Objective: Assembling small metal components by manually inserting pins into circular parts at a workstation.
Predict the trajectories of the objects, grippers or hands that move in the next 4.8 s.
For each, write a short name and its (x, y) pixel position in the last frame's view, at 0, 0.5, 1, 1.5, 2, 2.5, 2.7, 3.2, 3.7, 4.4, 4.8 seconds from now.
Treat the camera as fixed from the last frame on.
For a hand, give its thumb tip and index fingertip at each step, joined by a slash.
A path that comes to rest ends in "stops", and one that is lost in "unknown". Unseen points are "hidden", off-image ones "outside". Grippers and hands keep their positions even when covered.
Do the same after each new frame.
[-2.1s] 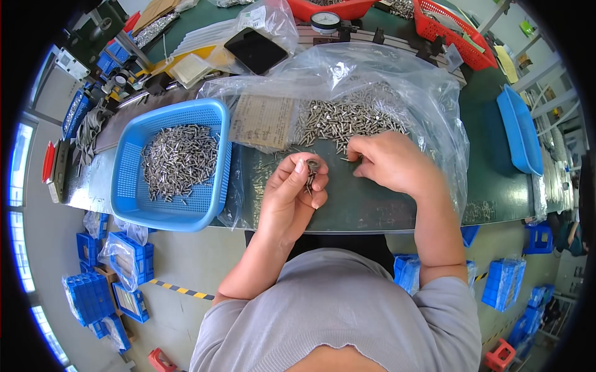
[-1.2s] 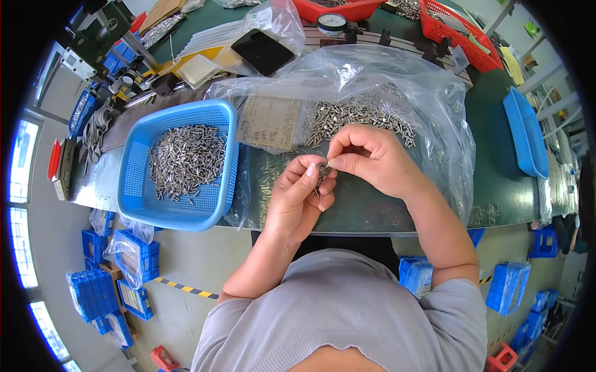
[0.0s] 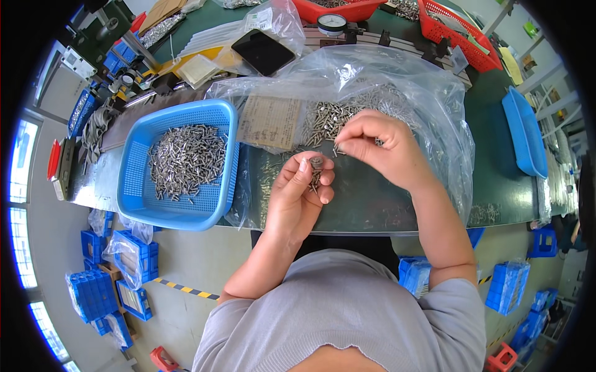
small metal pin: (335, 152) (334, 154) (328, 158) (319, 166) hidden hidden hidden hidden hidden hidden hidden
small metal pin: hidden hidden hidden hidden hidden hidden (339, 152) (330, 163) (324, 165) stops
right hand: (345, 154)/(344, 147) (344, 155)/(341, 145) (336, 155)/(338, 148) (330, 163)/(332, 156) (330, 170)/(326, 158) (356, 154)/(356, 146) (353, 156)/(352, 148) (337, 158)/(342, 156) (330, 166)/(335, 159) stops

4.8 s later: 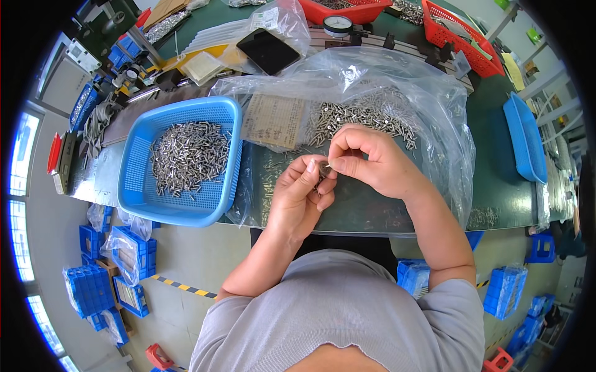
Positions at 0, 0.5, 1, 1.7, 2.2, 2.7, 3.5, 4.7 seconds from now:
small metal pin: hidden hidden hidden (340, 152) (328, 161) hidden hidden hidden
small metal pin: hidden hidden hidden hidden hidden hidden (345, 141) (321, 167)
right hand: (335, 164)/(339, 162) (332, 170)/(340, 163) (335, 168)/(337, 158) (349, 150)/(348, 142) (337, 162)/(342, 154) (334, 164)/(331, 152) (353, 147)/(350, 140) (332, 164)/(331, 157)

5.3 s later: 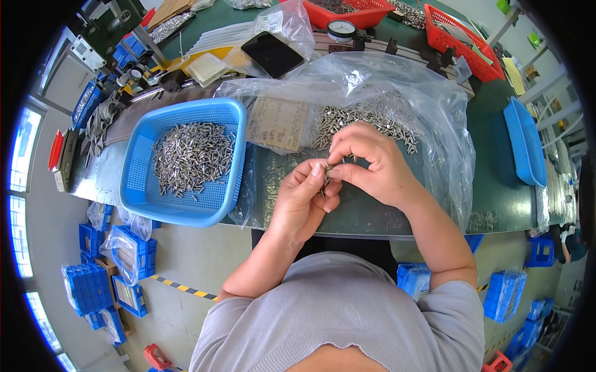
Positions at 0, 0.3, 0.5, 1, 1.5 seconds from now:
small metal pin: hidden (342, 159) (342, 158) (338, 159) (330, 169)
right hand: (335, 172)/(339, 160) (347, 157)/(346, 151) (354, 158)/(347, 148) (347, 159)/(350, 154) (337, 167)/(342, 164)

